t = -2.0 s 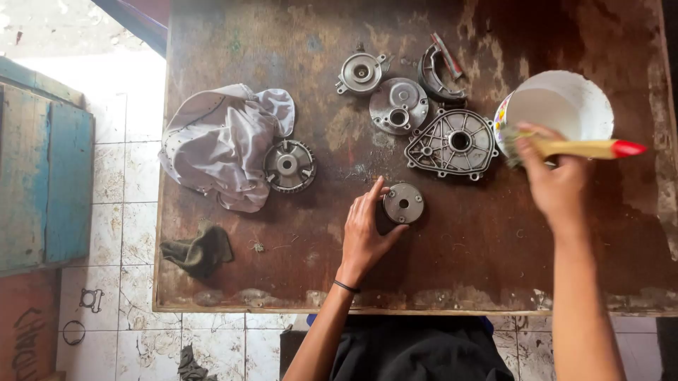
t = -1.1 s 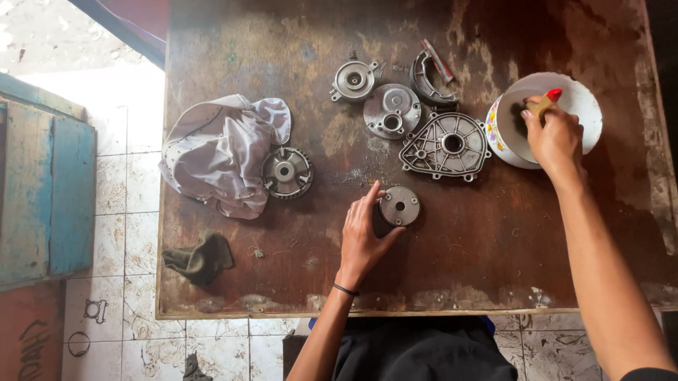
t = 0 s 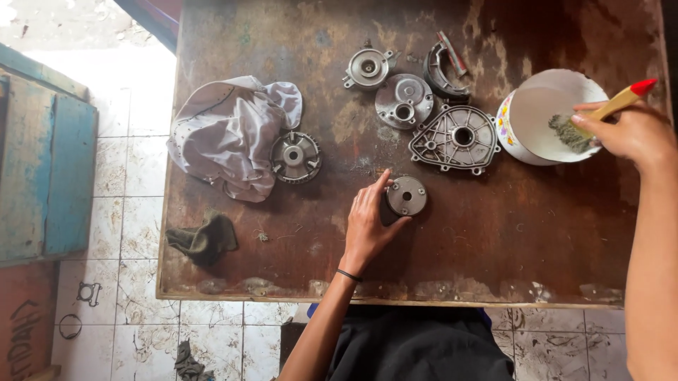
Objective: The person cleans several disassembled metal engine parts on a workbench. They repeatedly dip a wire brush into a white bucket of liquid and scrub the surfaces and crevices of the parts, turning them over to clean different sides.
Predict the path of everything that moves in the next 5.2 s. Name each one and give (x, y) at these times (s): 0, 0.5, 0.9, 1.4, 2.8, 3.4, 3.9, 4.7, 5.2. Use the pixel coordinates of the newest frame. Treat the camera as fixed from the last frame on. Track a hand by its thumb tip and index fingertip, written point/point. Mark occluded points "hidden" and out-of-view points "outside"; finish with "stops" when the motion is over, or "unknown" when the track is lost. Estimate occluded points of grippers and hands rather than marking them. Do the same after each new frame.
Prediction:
wooden brush with red tip: (600, 112) (580, 145) (560, 177) (418, 224) (417, 198) (411, 190) (401, 205) (401, 204) (421, 189)

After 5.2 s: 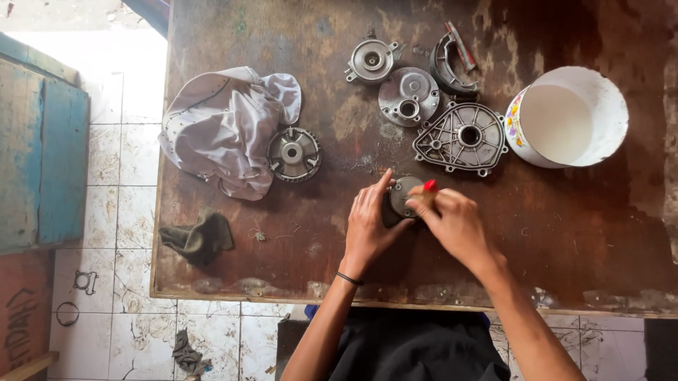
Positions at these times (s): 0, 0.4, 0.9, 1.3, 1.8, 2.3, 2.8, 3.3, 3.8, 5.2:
wooden brush with red tip: (425, 196) (417, 214) (443, 187) (437, 184) (439, 174) (402, 185) (449, 187) (468, 188) (486, 204) (517, 199)
round metal disc with center hole: (408, 197) (408, 194) (414, 196) (413, 189) (414, 186) (408, 188) (414, 182) (417, 184) (415, 182) (420, 179)
left hand: (410, 219)/(388, 168) (408, 219)/(387, 168) (415, 223)/(386, 167) (409, 216)/(381, 168) (407, 212)/(381, 167) (403, 210)/(376, 165) (413, 211)/(383, 162) (425, 204)/(411, 144) (429, 209)/(413, 160) (394, 159)/(444, 155)
right hand: (411, 201)/(414, 189) (414, 211)/(409, 196) (423, 192)/(427, 181) (414, 188)/(418, 176) (423, 178)/(425, 165) (398, 181)/(396, 167) (432, 192)/(432, 181) (450, 189)/(452, 185) (465, 202)/(462, 196) (486, 190)/(474, 177)

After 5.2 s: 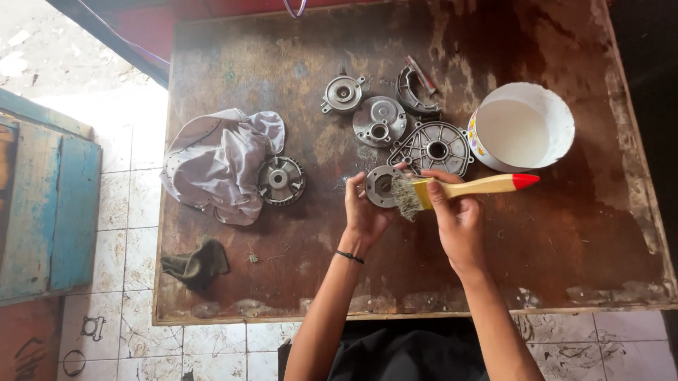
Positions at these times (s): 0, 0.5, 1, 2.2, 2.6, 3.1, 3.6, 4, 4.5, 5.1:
wooden brush with red tip: (458, 189) (397, 230) (430, 219) (457, 232) (395, 206) (378, 213) (413, 181) (413, 177) (373, 246) (372, 234)
round metal disc with center hole: (386, 186) (386, 198) (372, 196) (369, 185) (373, 188) (378, 194) (384, 194) (379, 193) (374, 197) (380, 192)
left hand: (360, 171)/(404, 164) (352, 173)/(406, 173) (349, 185)/(379, 171) (339, 187)/(358, 153) (335, 173)/(374, 151) (362, 175)/(388, 156) (365, 178)/(392, 159) (365, 177)/(390, 159) (360, 179)/(386, 159) (362, 174)/(388, 156)
right hand: (431, 184)/(423, 176) (382, 223)/(378, 205) (409, 218)/(412, 200) (428, 227)/(422, 213) (379, 199)/(380, 181) (371, 206)/(370, 196) (391, 194)/(389, 187) (393, 183)/(393, 174) (367, 233)/(359, 215) (373, 216)/(361, 202)

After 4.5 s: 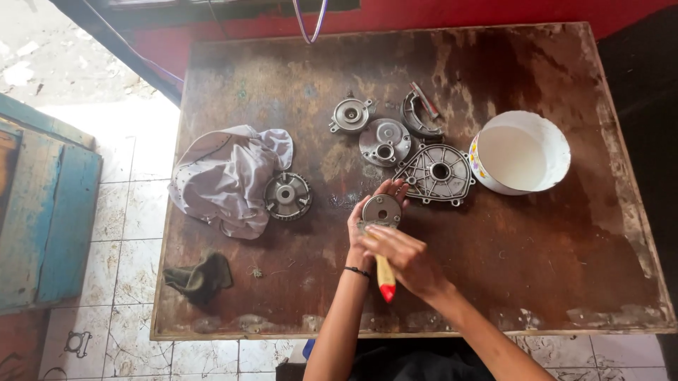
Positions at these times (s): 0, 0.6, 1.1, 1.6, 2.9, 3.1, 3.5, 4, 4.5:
wooden brush with red tip: (381, 262) (380, 250) (405, 235) (399, 263) (523, 147) (519, 154) (402, 223) (395, 259) (426, 240)
left hand: (369, 196)/(394, 177) (370, 191)/(396, 175) (349, 191)/(392, 177) (349, 188)/(392, 174) (351, 188)/(394, 176) stops
right hand: (375, 249)/(368, 231) (381, 233)/(370, 219) (395, 236)/(384, 219) (389, 259)/(382, 240) (505, 147)/(509, 149) (500, 151)/(501, 146) (390, 218)/(384, 201) (385, 245)/(377, 227) (405, 236)/(408, 217)

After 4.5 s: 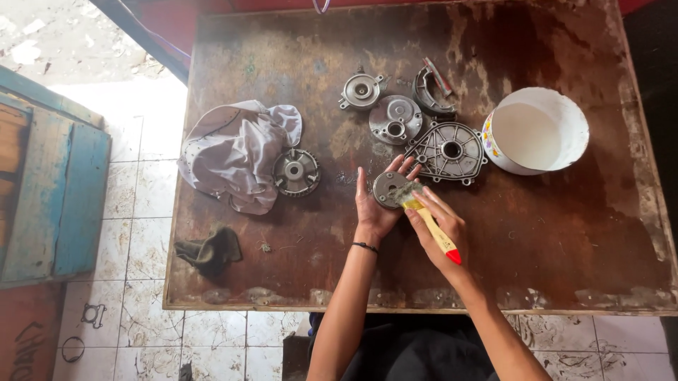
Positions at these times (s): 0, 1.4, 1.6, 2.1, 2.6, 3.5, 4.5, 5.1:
wooden brush with red tip: (426, 219) (416, 247) (425, 232) (436, 214) (427, 226) (409, 228) (420, 205) (427, 201)
right hand: (405, 215)/(409, 197) (401, 241)/(398, 223) (411, 223)/(407, 210) (412, 223)/(408, 210) (406, 230)/(405, 216) (389, 225)/(388, 211) (397, 214)/(395, 200) (405, 210)/(401, 198)

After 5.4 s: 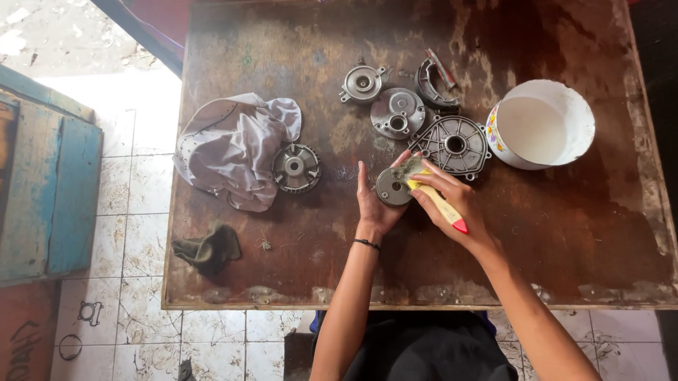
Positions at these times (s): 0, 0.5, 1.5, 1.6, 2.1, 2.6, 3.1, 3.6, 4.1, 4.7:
wooden brush with red tip: (432, 194) (424, 216) (444, 208) (435, 220) (441, 214) (447, 208) (434, 199) (424, 210) (425, 212) (422, 239)
right hand: (410, 206)/(406, 191) (406, 219)/(401, 207) (422, 212)/(420, 200) (423, 212)/(420, 199) (427, 210)/(424, 195) (428, 208)/(425, 197) (412, 208)/(409, 197) (404, 213)/(398, 196) (409, 205)/(400, 184) (411, 230)/(411, 215)

